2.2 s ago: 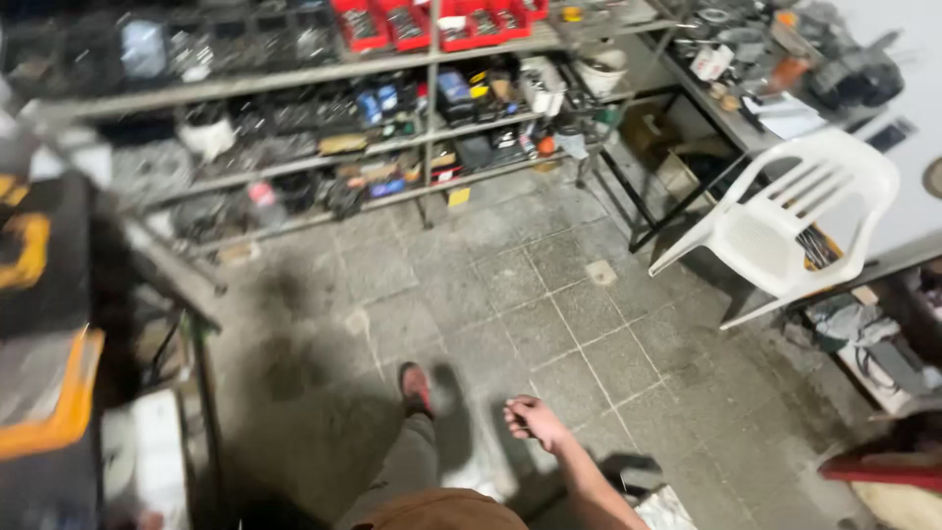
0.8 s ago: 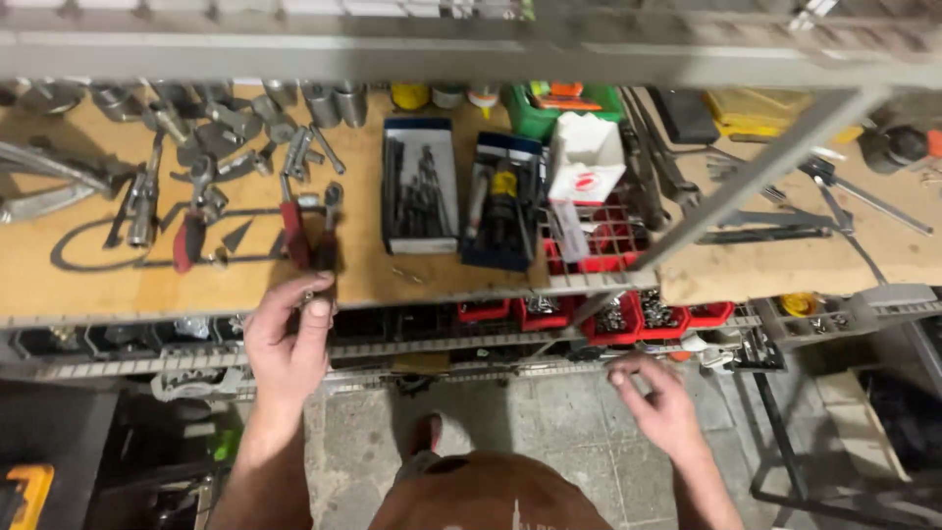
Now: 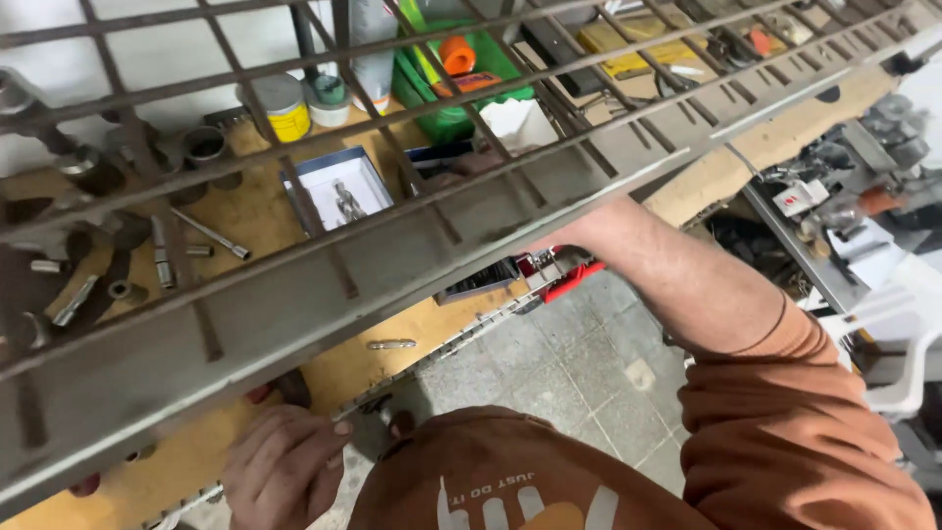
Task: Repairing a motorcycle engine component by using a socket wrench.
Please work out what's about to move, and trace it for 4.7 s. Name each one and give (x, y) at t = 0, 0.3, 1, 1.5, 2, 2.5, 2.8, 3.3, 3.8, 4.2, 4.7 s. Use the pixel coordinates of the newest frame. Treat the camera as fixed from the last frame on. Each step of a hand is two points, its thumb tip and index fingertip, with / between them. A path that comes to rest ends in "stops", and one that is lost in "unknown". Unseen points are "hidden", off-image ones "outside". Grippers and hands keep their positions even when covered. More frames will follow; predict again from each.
small silver ratchet wrench: hidden hidden hidden hidden hidden (484, 231) (485, 192) (693, 430) (827, 510) outside outside
thin steel threading tap: hidden hidden hidden hidden hidden hidden hidden hidden (774, 407) outside outside
yellow and black cylindrical tool: (446, 190) (448, 173) (398, 251) (398, 251) (398, 251) (398, 251) (398, 251) (398, 251) hidden hidden hidden
left hand: (341, 434)/(331, 427) (342, 433)/(330, 431) (342, 428)/(329, 421) (349, 422)/(335, 420) (357, 415)/(351, 413) (360, 415)/(357, 411) (351, 415)/(346, 410) (476, 421)/(488, 404) (775, 395)/(785, 395) outside outside
right hand: (469, 227)/(439, 193) (467, 181)/(441, 137) (457, 185)/(432, 160) (482, 178)/(478, 165) (479, 212)/(463, 181) (465, 194)/(453, 177) (510, 165)/(498, 144) (684, 458)/(658, 451) (839, 528)/(800, 510) outside outside

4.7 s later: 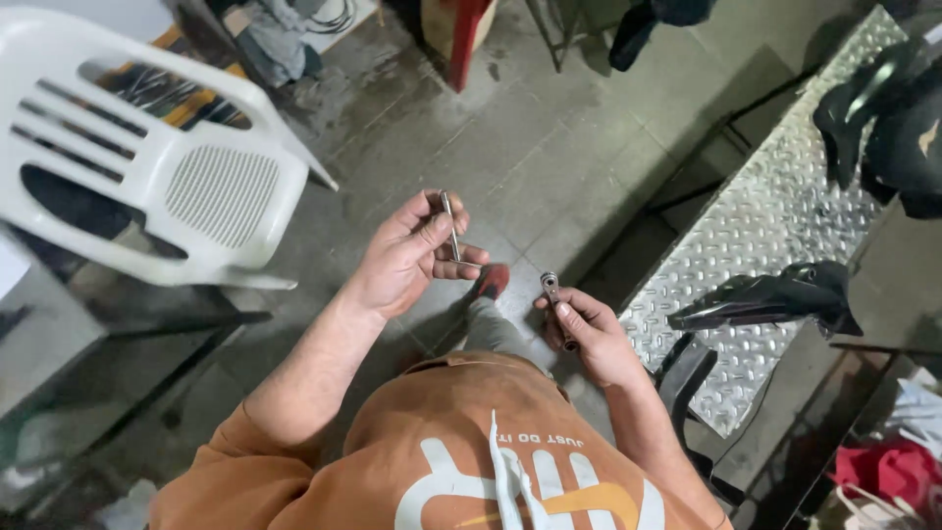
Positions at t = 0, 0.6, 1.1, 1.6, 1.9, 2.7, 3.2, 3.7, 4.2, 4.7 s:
small silver ratchet wrench: (558, 309) outside outside outside outside outside outside outside outside outside
thin steel threading tap: (450, 227) outside outside outside outside outside outside outside hidden hidden
left hand: (443, 216)/(456, 212) outside outside outside outside outside outside outside outside outside
right hand: (561, 303)/(541, 305) outside outside outside outside outside outside outside outside outside

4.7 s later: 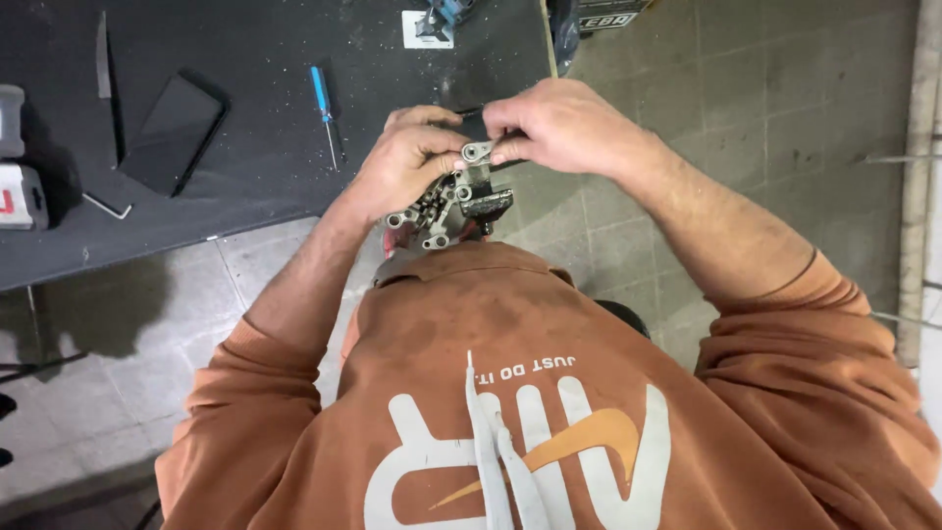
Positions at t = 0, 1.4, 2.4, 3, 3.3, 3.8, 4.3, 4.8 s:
small silver ratchet wrench: (486, 149) (478, 165) (493, 163) (511, 209) (502, 209) (502, 210) (479, 167) (480, 170)
left hand: (463, 164)/(471, 147) (466, 176)/(464, 164) (263, 166)/(261, 167) (272, 172)/(268, 174) (415, 191)/(403, 162) (464, 184)/(448, 162) (301, 161)/(287, 152) (274, 175)/(266, 174)
right hand: (490, 162)/(504, 140) (485, 181)/(483, 155) (493, 175)/(510, 171) (480, 156)/(480, 177) (465, 127)/(466, 176) (466, 115)/(469, 182) (470, 182)/(486, 162) (472, 179)/(491, 166)

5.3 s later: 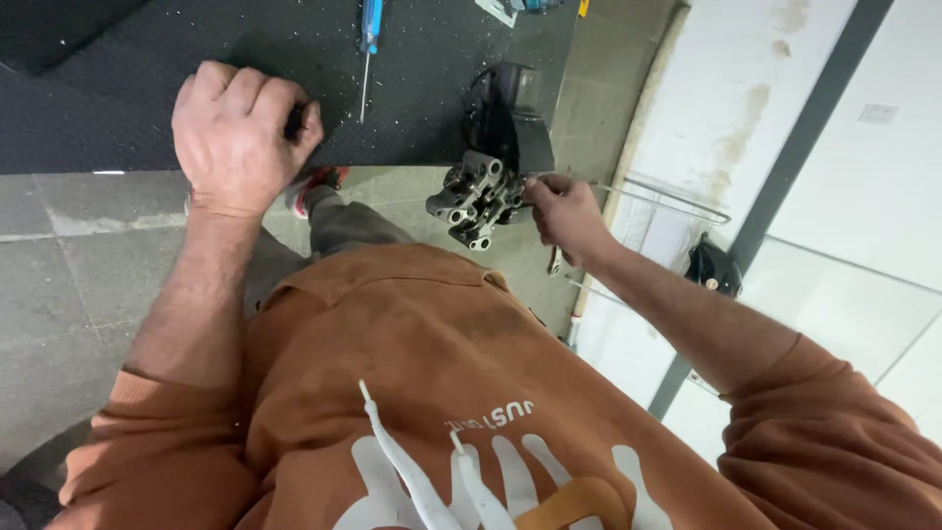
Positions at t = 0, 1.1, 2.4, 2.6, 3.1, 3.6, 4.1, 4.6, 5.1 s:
aluminium rocker arm assembly: (475, 199) (475, 199) (466, 208) (466, 207) (474, 203) (460, 213) (439, 197) (442, 171) (446, 175)
steel bench vise handle: hidden hidden (448, 227) (438, 224) (492, 239) (487, 236) (487, 233) (486, 230) (468, 230)
left hand: (288, 119)/(283, 111) (292, 115)/(287, 109) (483, 187)/(437, 158) (491, 191)/(441, 160) (500, 190)/(446, 158) (486, 199)/(437, 161) (463, 188)/(424, 142) (450, 168)/(418, 150) (449, 177)/(418, 155)
right hand: (526, 180)/(526, 195) (536, 171)/(536, 197) (460, 233)/(442, 215) (457, 227)/(449, 214) (519, 260)/(497, 249) (492, 270)/(484, 248) (527, 226)/(546, 183) (516, 249)/(511, 239) (443, 253)/(448, 225)

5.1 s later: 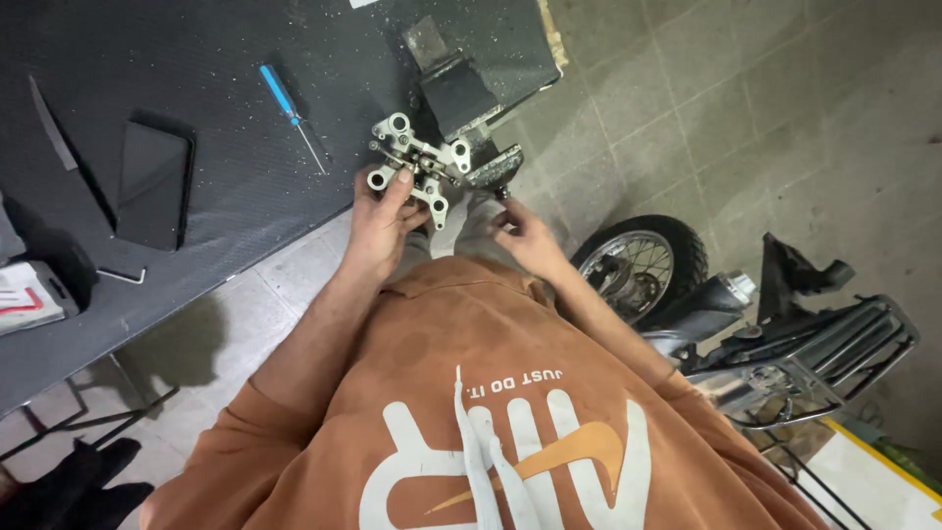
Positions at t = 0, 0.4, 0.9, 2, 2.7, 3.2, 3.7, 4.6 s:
aluminium rocker arm assembly: (418, 168) (420, 166) (417, 176) (414, 191) (423, 185) (428, 187) (443, 182) (472, 149)
left hand: (402, 173)/(390, 164) (402, 174)/(389, 159) (405, 196)/(384, 172) (384, 228)/(389, 177) (404, 224)/(397, 170) (405, 207)/(403, 163) (431, 205)/(420, 160) (450, 154)/(442, 141)
right hand: (495, 229)/(495, 198) (475, 216)/(472, 210) (450, 242)/(440, 222) (452, 247)/(440, 216) (455, 243)/(442, 217) (473, 235)/(464, 199) (501, 219)/(480, 201) (551, 184)/(524, 179)

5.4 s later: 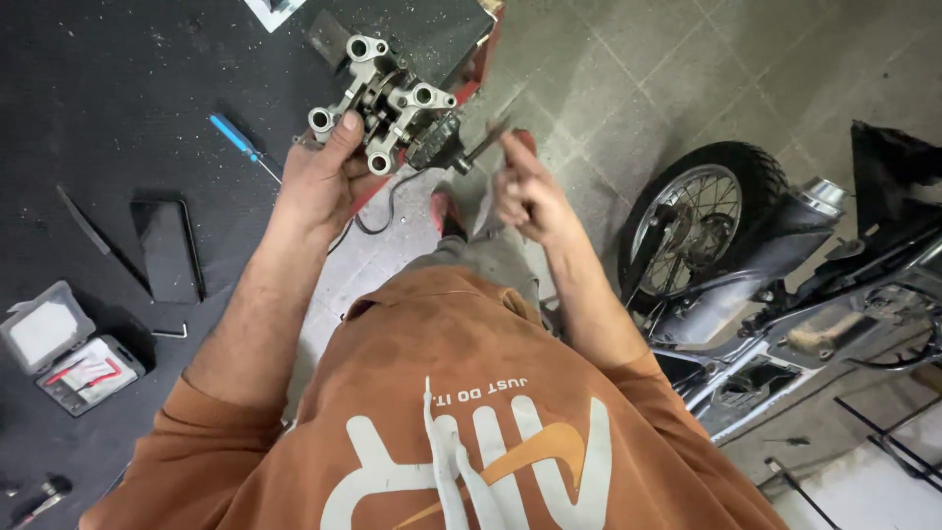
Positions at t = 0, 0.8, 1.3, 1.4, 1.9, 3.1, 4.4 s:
aluminium rocker arm assembly: (377, 103) (388, 117) (392, 123) (396, 127) (402, 126) (408, 137) (407, 134)
steel bench vise handle: (480, 150) (459, 178) (447, 188) (471, 178) (475, 170) (476, 181) (501, 157)
left hand: (349, 116)/(365, 108) (362, 129)/(367, 125) (368, 136)/(365, 131) (369, 137)/(365, 132) (376, 143)/(372, 137) (384, 146)/(376, 139) (386, 154)/(385, 145)
right hand: (493, 199)/(470, 148) (480, 215)/(453, 172) (446, 232)/(423, 199) (462, 208)/(447, 183) (482, 183)/(472, 163) (479, 203)/(469, 178) (504, 200)/(494, 178)

